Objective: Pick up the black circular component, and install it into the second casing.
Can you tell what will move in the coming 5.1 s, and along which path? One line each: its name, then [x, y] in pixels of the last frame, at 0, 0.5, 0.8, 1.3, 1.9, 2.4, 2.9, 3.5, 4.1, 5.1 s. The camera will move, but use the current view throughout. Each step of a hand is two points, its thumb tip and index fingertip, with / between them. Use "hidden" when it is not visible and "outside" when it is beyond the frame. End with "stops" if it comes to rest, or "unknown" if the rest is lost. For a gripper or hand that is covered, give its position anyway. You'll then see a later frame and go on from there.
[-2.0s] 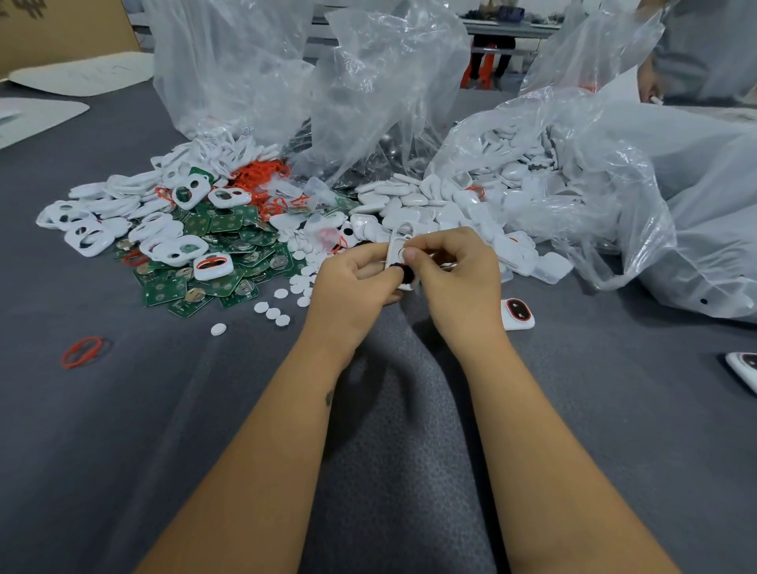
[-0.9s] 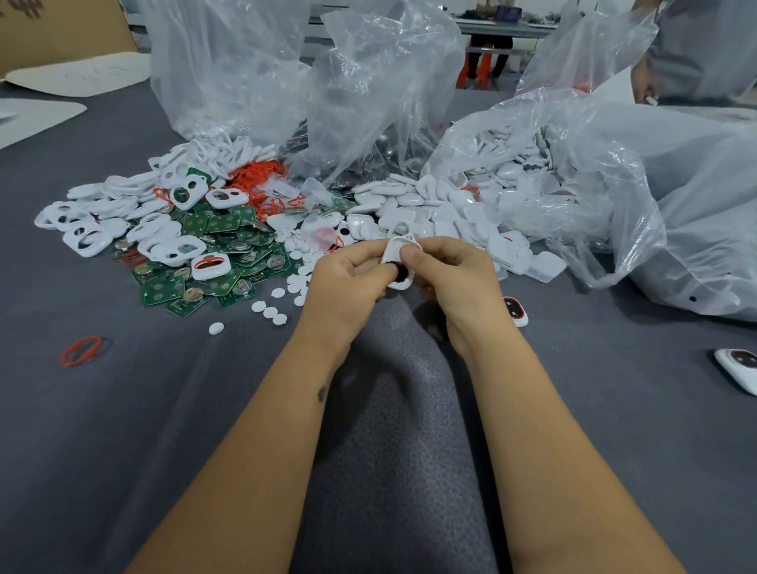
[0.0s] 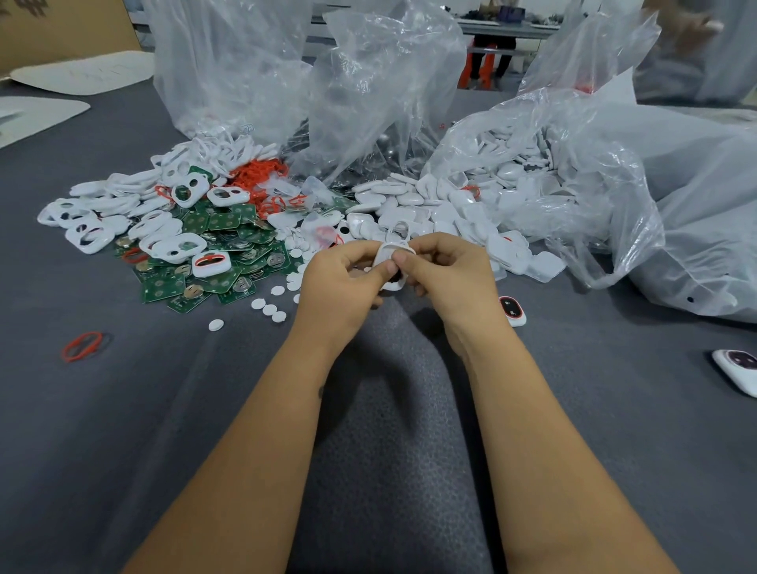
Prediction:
white plastic casing: [393, 263] [368, 250] [370, 249] [402, 238] [421, 240] [401, 233] [369, 241] [369, 251] [382, 260] [381, 257]
black circular component: [395, 276] [370, 260] [371, 261] [405, 223] [422, 223] [409, 222] [383, 251] [406, 237] [394, 251] [390, 253]
left hand: [394, 260]/[405, 248] [369, 245]/[368, 241] [369, 247]/[370, 241] [382, 241]/[389, 238] [392, 242]/[401, 245] [386, 239]/[396, 221] [375, 248]/[362, 251] [363, 254]/[359, 250] [377, 251]/[379, 257] [371, 242]/[382, 251]
right hand: [396, 256]/[401, 254] [394, 256]/[383, 244] [380, 261]/[382, 250] [432, 236]/[425, 221] [442, 231]/[447, 213] [425, 236]/[428, 225] [391, 253]/[386, 239] [416, 234]/[408, 235] [401, 248]/[394, 245] [397, 245]/[392, 241]

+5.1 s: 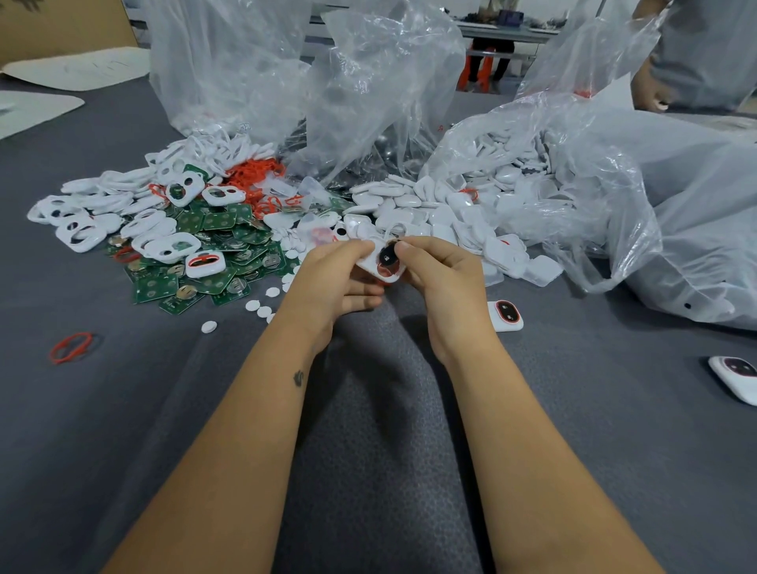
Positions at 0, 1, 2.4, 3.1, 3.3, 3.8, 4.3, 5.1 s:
white plastic casing: [378, 259] [370, 253] [369, 255] [376, 252] [381, 256] [384, 248] [378, 260] [185, 216]
black circular component: [388, 256] [412, 248] [412, 249] [392, 256] [394, 257] [395, 251] [389, 263] [198, 214]
left hand: [368, 244]/[379, 253] [363, 245]/[373, 255] [363, 252]/[375, 250] [373, 248]/[383, 256] [380, 251]/[388, 257] [380, 247]/[387, 245] [379, 257]/[382, 252] [190, 211]/[182, 222]
right hand: [395, 248]/[390, 244] [421, 242]/[414, 246] [413, 257]/[407, 237] [399, 248]/[397, 248] [402, 247]/[401, 250] [401, 239]/[402, 246] [395, 253]/[394, 262] [307, 269]/[297, 262]

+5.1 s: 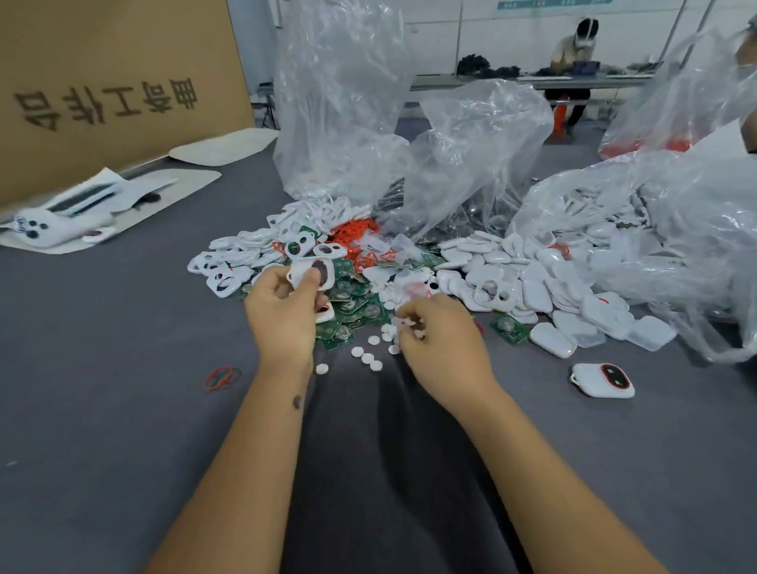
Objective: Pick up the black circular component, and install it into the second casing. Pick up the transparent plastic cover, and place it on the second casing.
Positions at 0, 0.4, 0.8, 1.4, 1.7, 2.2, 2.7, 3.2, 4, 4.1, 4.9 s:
white plastic casing: [310, 273] [295, 277] [307, 277] [311, 283] [314, 278] [463, 296] [458, 306] [466, 307] [462, 308] [462, 306] [476, 315]
black circular component: [319, 272] [303, 275] [314, 276] [318, 280] [321, 274] [475, 296] [470, 308] [478, 309] [472, 311] [474, 305] [485, 321]
transparent plastic cover: hidden hidden hidden hidden [423, 268] [513, 293] [514, 298] [516, 295] [501, 318] [489, 329] [500, 307]
left hand: [313, 270]/[308, 279] [295, 274]/[289, 288] [305, 275]/[301, 283] [311, 278]/[305, 287] [315, 272]/[309, 282] [468, 292]/[462, 291] [463, 303]/[463, 299] [474, 303]/[482, 296] [451, 294]/[471, 297] [450, 293]/[471, 299] [460, 299]/[482, 300]
right hand: [406, 322]/[396, 315] [358, 309]/[366, 284] [396, 309]/[383, 280] [409, 284]/[406, 253] [425, 264]/[416, 266] [527, 297]/[517, 287] [521, 304]/[525, 284] [522, 302]/[530, 291] [512, 324]/[506, 321] [501, 330]/[490, 325] [512, 309]/[516, 295]

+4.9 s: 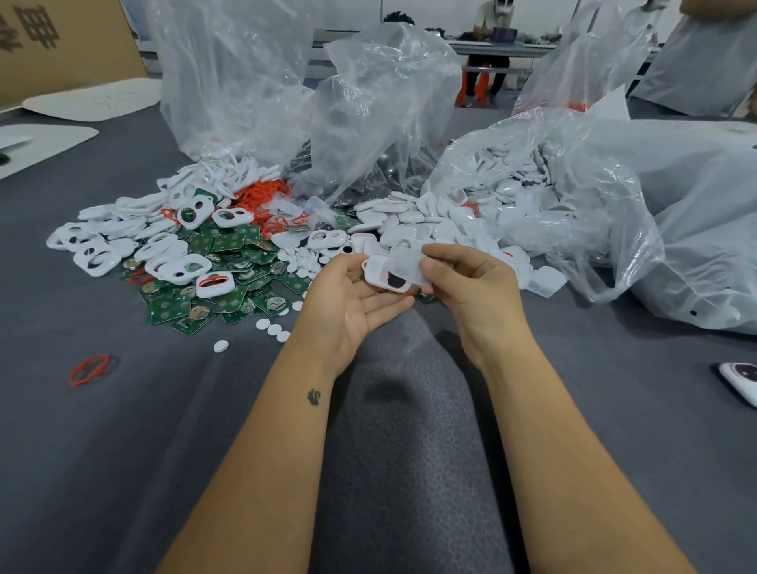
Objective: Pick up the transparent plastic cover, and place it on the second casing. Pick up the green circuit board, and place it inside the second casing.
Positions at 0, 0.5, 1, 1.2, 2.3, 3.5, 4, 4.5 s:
white plastic casing: [387, 275] [397, 280] [403, 280] [399, 279] [389, 277] [356, 265] [348, 263] [207, 249]
black circular component: [396, 279] [405, 283] [415, 282] [410, 281] [401, 278] [363, 264] [359, 263] [219, 247]
transparent plastic cover: [408, 264] [404, 271] [406, 279] [402, 278] [392, 277] [359, 265] [351, 263] [211, 249]
green circuit board: [426, 296] [426, 296] hidden hidden hidden [418, 272] [444, 272] [441, 279]
left hand: [369, 258]/[392, 259] [374, 264]/[402, 263] [382, 266]/[408, 265] [389, 272]/[407, 267] [395, 278]/[407, 261] [349, 270]/[357, 255] [354, 260]/[358, 252] [210, 248]/[209, 236]
right hand: [420, 265]/[423, 250] [422, 256]/[420, 255] [419, 260]/[419, 259] [416, 265]/[412, 257] [411, 265]/[407, 259] [429, 264]/[425, 253] [449, 262]/[460, 237] [284, 277]/[301, 271]

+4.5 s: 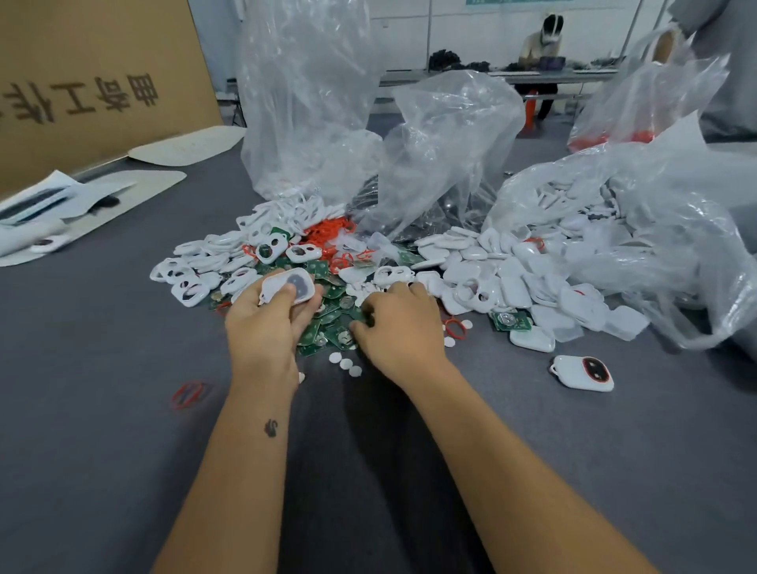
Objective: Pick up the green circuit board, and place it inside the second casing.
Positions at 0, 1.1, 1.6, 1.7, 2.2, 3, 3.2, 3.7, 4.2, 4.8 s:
white plastic casing: [287, 286] [429, 304] [453, 313] [456, 314] stops
black circular component: [298, 285] [438, 304] hidden hidden hidden hidden hidden hidden hidden hidden
transparent plastic cover: [291, 286] [431, 304] [443, 313] [445, 314] hidden hidden hidden hidden hidden hidden
green circuit board: hidden [470, 301] [472, 309] [471, 312] [466, 316] stops
left hand: [290, 286]/[290, 275] [431, 303]/[432, 291] [435, 303]/[459, 296] [441, 306]/[463, 298] [447, 308]/[470, 301] [451, 311]/[472, 306] [451, 311]/[472, 306] [448, 310]/[469, 306] [452, 312]/[472, 309] [446, 310]/[468, 306]
right hand: [354, 313]/[367, 307] [475, 311]/[469, 292] [487, 304]/[487, 293] [484, 305]/[487, 297] [478, 309]/[480, 299] [474, 310]/[477, 302] [479, 308]/[476, 299] [481, 309]/[482, 306] [479, 308]/[485, 311] [478, 315]/[479, 306]

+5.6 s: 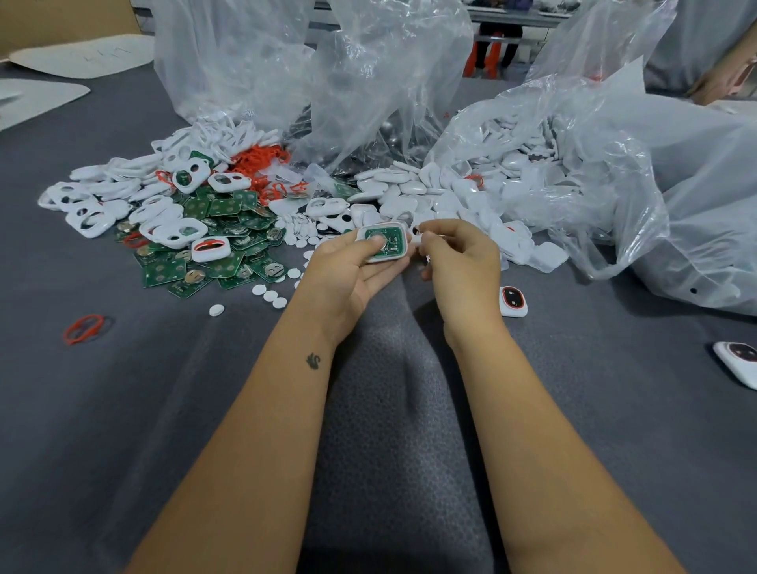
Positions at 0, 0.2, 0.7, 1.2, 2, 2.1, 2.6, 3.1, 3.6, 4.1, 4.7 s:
green circuit board: [386, 241] [383, 242] [381, 242] [384, 242] [383, 243] [384, 243] [387, 250] [391, 254] [394, 255] [378, 249] [394, 243]
left hand: [383, 242]/[395, 235] [376, 240]/[390, 233] [372, 239]/[386, 233] [372, 239]/[389, 231] [373, 240]/[386, 234] [374, 240]/[387, 236] [376, 242]/[395, 233] [366, 240]/[399, 240] [375, 242]/[402, 242] [384, 248]/[395, 240] [388, 247]/[394, 234]
right hand: [425, 236]/[417, 227] [404, 244]/[399, 238] [400, 243]/[390, 235] [411, 245]/[409, 234] [409, 257]/[392, 237] [406, 253]/[391, 236] [389, 250]/[384, 235] [384, 255]/[384, 242] [387, 257]/[387, 245] [393, 251]/[380, 230] [403, 247]/[402, 248]

